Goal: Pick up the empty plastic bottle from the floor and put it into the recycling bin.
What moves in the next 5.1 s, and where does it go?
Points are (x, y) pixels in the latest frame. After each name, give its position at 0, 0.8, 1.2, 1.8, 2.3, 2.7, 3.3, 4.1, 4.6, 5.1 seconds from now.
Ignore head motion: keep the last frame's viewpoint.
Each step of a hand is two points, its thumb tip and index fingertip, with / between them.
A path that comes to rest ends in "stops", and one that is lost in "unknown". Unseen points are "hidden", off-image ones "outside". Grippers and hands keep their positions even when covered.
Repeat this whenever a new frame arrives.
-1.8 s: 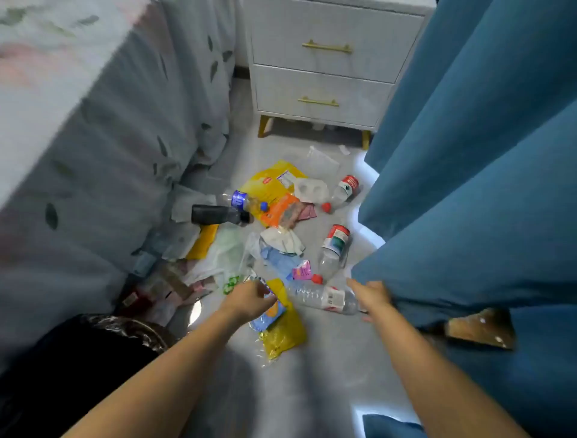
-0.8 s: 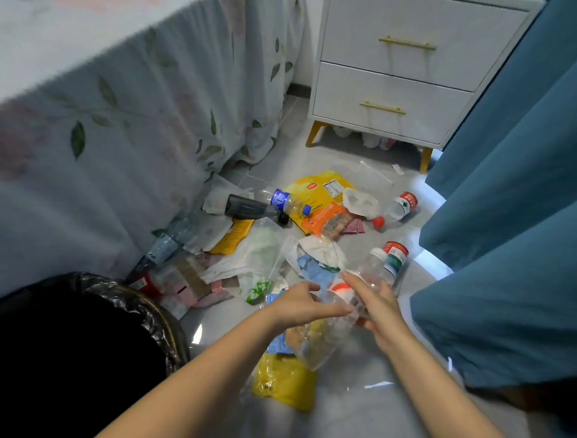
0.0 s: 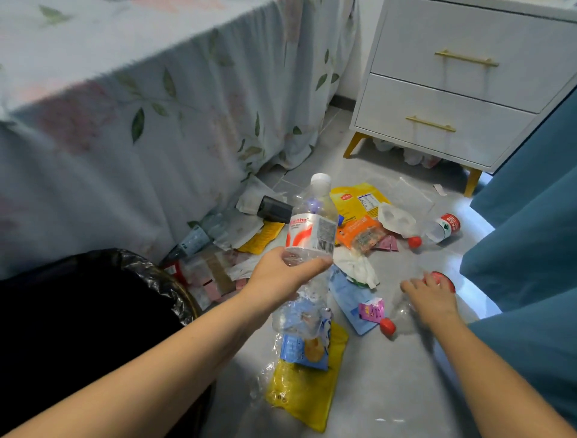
clear bottle with white cap: (307, 253) (219, 209) outside outside outside stops
water bottle with red cap and red-green label: (417, 305) (313, 255) outside hidden hidden hidden outside hidden hidden hidden
left hand: (332, 257)/(317, 255) (245, 233)/(244, 237) unknown
right hand: (415, 305)/(404, 284) (301, 222)/(305, 216) unknown

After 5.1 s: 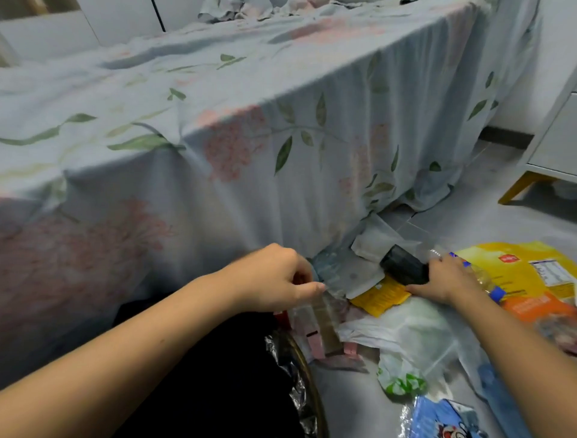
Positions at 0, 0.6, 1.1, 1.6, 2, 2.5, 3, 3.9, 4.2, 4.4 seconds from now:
dark gray bottle with black cap: (408, 267) (402, 237) (378, 249) (360, 252) (363, 256) (331, 288) hidden hidden hidden hidden
small Pepsi bottle with blue cap: (464, 268) (464, 268) (464, 268) (461, 268) (459, 274) (487, 413) hidden hidden hidden hidden
left hand: (326, 283)/(301, 289) (424, 258)/(394, 251) (398, 267)/(368, 262) (372, 268)/(348, 260) (375, 268)/(354, 262) (350, 315)/(324, 276) unknown
right hand: (404, 287)/(427, 268) (391, 226)/(377, 233) (442, 272)/(471, 251) (449, 284)/(476, 271) (455, 284)/(469, 268) (501, 328)/(448, 274) outside/(96, 307) unknown

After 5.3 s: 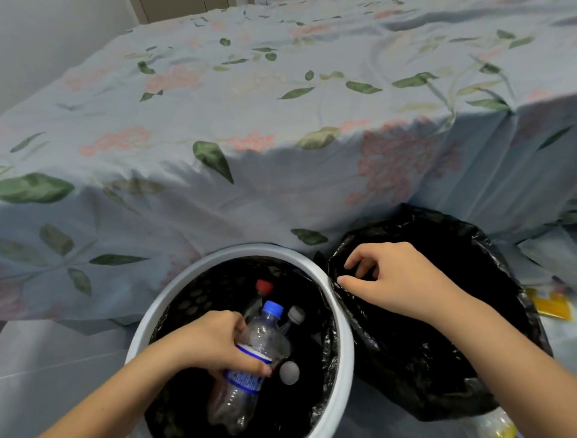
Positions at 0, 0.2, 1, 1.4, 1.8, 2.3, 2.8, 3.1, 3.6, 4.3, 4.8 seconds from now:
small Pepsi bottle with blue cap: (246, 368) (260, 409) stops
clear bottle with light blue cap and label: hidden hidden (475, 250) (475, 250) (491, 253) (516, 258) outside (573, 216) outside (358, 129) (135, 337)
cola bottle with yellow cap and red label: (473, 270) (473, 270) (473, 270) (473, 270) (473, 270) (473, 270) (498, 277) (516, 281) (549, 290) (498, 154) (307, 241)
left hand: (271, 375)/(249, 344) (282, 322)/(257, 297) (542, 242)/(512, 233) (511, 258)/(497, 235) (495, 263)/(487, 252) (543, 277)/(545, 250) outside outside outside (324, 39)/(267, 73) (142, 361)/(196, 328)
right hand: (337, 279)/(344, 269) (356, 279)/(364, 272) outside outside outside outside (474, 291)/(493, 261) (452, 293)/(464, 271) (530, 312)/(552, 322) (466, 191)/(462, 191) (284, 274)/(300, 262)

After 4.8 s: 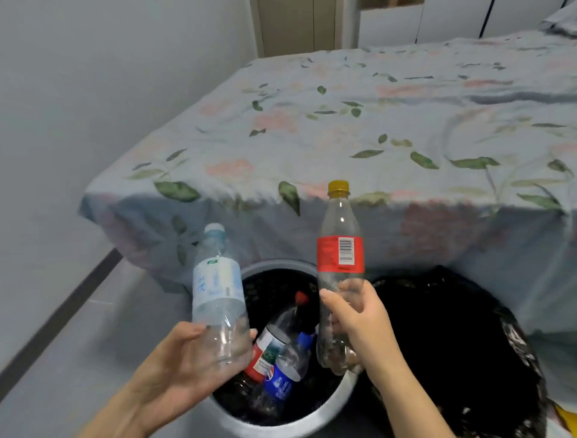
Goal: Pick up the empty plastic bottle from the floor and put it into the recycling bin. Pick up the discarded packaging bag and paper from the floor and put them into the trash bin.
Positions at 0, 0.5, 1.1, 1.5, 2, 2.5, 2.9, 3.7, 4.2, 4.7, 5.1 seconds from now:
clear bottle with light blue cap and label: (219, 303) (251, 317) (255, 332) (252, 337) (254, 347) (257, 356) (248, 372) (256, 395) hidden hidden hidden
cola bottle with yellow cap and red label: (341, 275) (330, 306) (323, 300) (296, 323) (291, 320) (314, 309) (314, 339) (326, 349) stops
left hand: (221, 318)/(251, 311) (274, 366)/(250, 311) (263, 360)/(247, 335) (251, 312)/(244, 293) (285, 328)/(262, 302) (272, 380)/(261, 326) (273, 351)/(271, 328) (344, 309)/(342, 310) outside outside outside
right hand: (319, 294)/(334, 288) (306, 317)/(326, 299) (301, 310)/(322, 296) (275, 358)/(304, 294) (283, 361)/(290, 295) (296, 314)/(310, 258) (307, 331)/(311, 309) (357, 323)/(363, 334) outside outside outside

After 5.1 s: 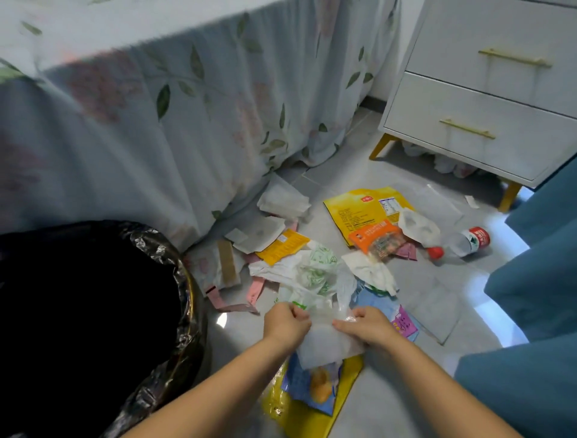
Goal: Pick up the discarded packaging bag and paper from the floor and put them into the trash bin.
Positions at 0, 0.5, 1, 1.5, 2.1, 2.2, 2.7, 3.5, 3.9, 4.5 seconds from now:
translucent zip bag: (326, 339) (323, 314) (265, 259) (80, 350) (75, 395) outside stops
white plastic bag with green print: (311, 275) (311, 275) (316, 302) (287, 289) (289, 296) (295, 288) (220, 284) (205, 264) (207, 273) (100, 329)
left hand: (307, 323)/(309, 322) (316, 288)/(311, 273) (236, 222)/(234, 220) (103, 305)/(94, 306) (110, 323)/(113, 311) (118, 311)/(116, 293) (229, 366)/(245, 265) (198, 253)/(205, 223) (116, 304)/(142, 203) (91, 327)/(106, 289)
right hand: (329, 322)/(345, 324) (338, 323)/(326, 319) (373, 299)/(371, 320) (281, 302)/(299, 267) (299, 301)/(302, 303) (295, 293)/(307, 299) (157, 343)/(186, 299) (175, 256)/(149, 239) (191, 295)/(209, 256) (145, 277)/(142, 278)

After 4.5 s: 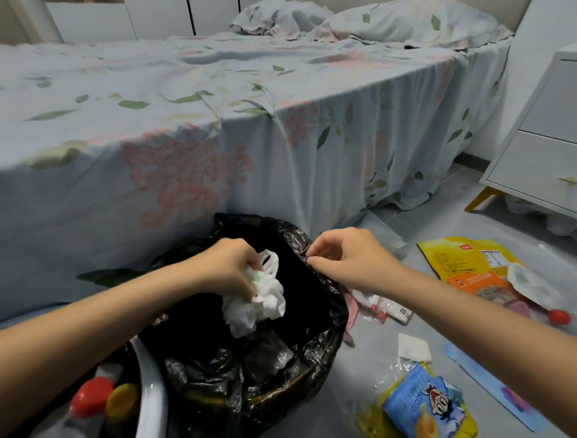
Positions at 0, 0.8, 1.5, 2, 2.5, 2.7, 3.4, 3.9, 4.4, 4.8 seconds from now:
white plastic bag with green print: (255, 298) (262, 318) stops
blue cartoon snack packet: (426, 406) (426, 406) outside (422, 352) (330, 209) (266, 274) (288, 315) stops
white paper square with clear wrapper: (414, 349) (414, 349) (414, 349) (414, 349) (414, 349) (414, 349) (414, 349) (414, 349) (408, 347) (410, 290)
yellow WAITU pouch: (392, 417) (392, 417) (392, 417) (419, 399) (407, 383) stops
gold-rimmed trash bin with black liner: (243, 321) (241, 309) (244, 298) (242, 296) (241, 295) (243, 297) (240, 295) (240, 292) stops
left hand: (255, 292)/(263, 268) (351, 388)/(317, 343) (322, 355)/(311, 349) (323, 350)/(314, 344) (312, 352)/(312, 349) (306, 356)/(310, 342) (312, 359)/(307, 349) (320, 353)/(314, 343) (322, 353)/(316, 344) (327, 352)/(319, 343)
right hand: (310, 259)/(306, 259) (383, 279)/(378, 269) outside/(432, 407) (427, 352)/(420, 347) (339, 207)/(350, 210) (267, 266)/(284, 261) (366, 255)/(367, 248) (397, 364)/(400, 321) (406, 357)/(416, 345) (412, 292)/(411, 299)

